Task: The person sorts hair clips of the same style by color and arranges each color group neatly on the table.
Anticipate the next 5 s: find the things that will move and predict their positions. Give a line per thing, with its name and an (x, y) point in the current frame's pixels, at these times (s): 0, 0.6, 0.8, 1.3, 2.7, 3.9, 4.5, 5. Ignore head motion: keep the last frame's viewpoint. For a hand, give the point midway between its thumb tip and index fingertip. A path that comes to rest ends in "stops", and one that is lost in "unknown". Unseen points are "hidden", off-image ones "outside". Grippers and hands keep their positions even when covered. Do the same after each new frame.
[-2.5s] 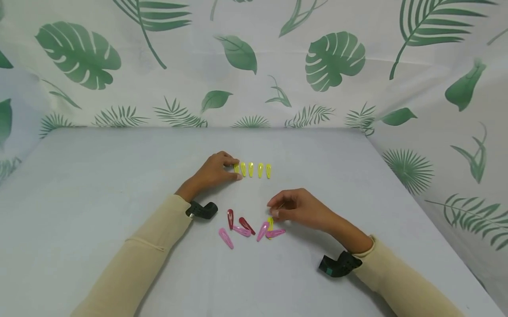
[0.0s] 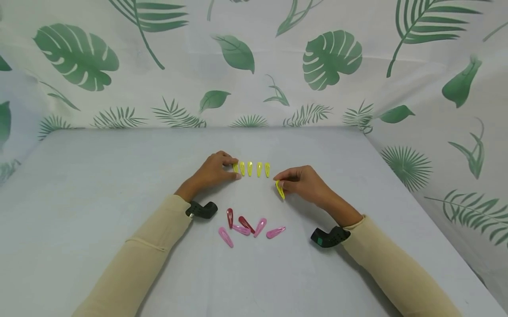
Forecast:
yellow hair clip: (280, 190) (277, 179) (277, 176) (275, 169) stops
pink hair clip: (241, 230) (241, 230) (241, 230) (241, 230) (241, 230) hidden hidden (240, 218)
pink hair clip: (275, 232) (275, 232) (275, 232) (275, 232) (275, 232) (272, 234) (269, 231) (272, 220)
left hand: (248, 167) (248, 167) (248, 167) (248, 167) (252, 166) (258, 229) (256, 233) (256, 212)
right hand: (285, 183) (285, 172) (284, 169) (283, 164) (284, 171) (276, 229) (276, 231) (278, 217)

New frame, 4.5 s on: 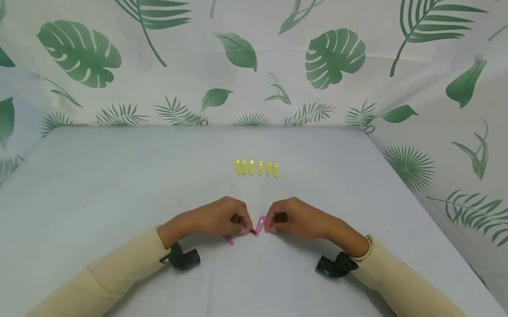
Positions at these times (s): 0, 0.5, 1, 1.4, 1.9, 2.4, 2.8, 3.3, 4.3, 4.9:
pink hair clip: hidden (241, 216) (241, 196) (243, 190) (237, 182) stops
pink hair clip: (270, 230) (274, 219) (268, 200) (262, 192) (253, 185) (246, 184) stops
left hand: (256, 231) (257, 210) (252, 191) (252, 184) (248, 174) (247, 179) (247, 178) (250, 184) stops
right hand: (277, 230) (279, 215) (276, 197) (268, 187) (260, 180) (255, 180) (254, 180) (262, 182) (268, 207) (263, 219)

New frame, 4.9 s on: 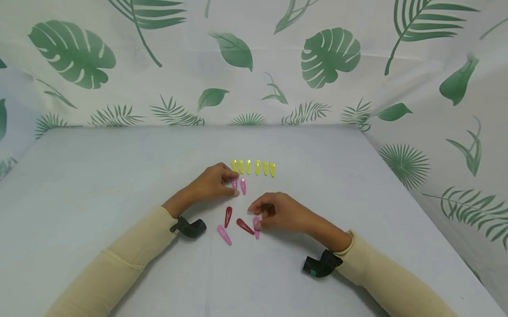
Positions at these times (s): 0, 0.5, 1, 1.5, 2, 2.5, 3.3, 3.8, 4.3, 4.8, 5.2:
pink hair clip: (257, 226) (255, 221) (257, 210) (257, 201) (258, 188) (252, 184) stops
right hand: (260, 218) (262, 217) (262, 207) (263, 196) (264, 185) (259, 179) (261, 180) (262, 184) (247, 197) (231, 217) (228, 224)

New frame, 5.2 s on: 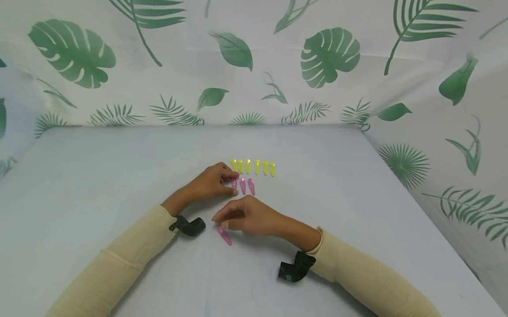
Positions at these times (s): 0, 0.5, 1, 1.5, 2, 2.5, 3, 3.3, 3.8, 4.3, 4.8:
pink hair clip: (225, 235) (227, 240) (226, 240) (228, 232) (231, 219) (243, 202) (257, 184) stops
right hand: (227, 223) (234, 225) (232, 237) (233, 230) (239, 217) (250, 196) (263, 181) (265, 181) (267, 181) (267, 179) (266, 184)

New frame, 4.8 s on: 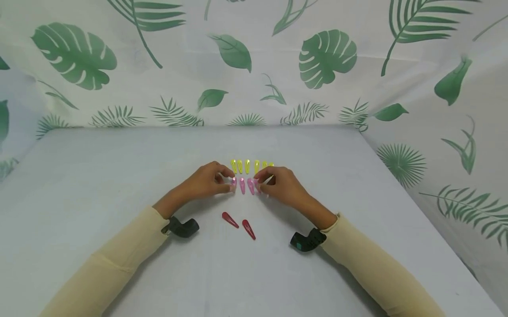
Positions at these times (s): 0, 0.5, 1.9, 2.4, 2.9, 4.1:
red hair clip: (230, 219) (230, 219) (237, 213) (230, 211) (232, 208) hidden
red hair clip: (248, 229) (248, 229) (252, 220) (253, 212) (250, 208) hidden
left hand: (242, 183) (242, 200) (245, 209) (244, 202) (245, 201) unknown
right hand: (265, 184) (260, 206) (256, 218) (257, 209) (255, 204) unknown

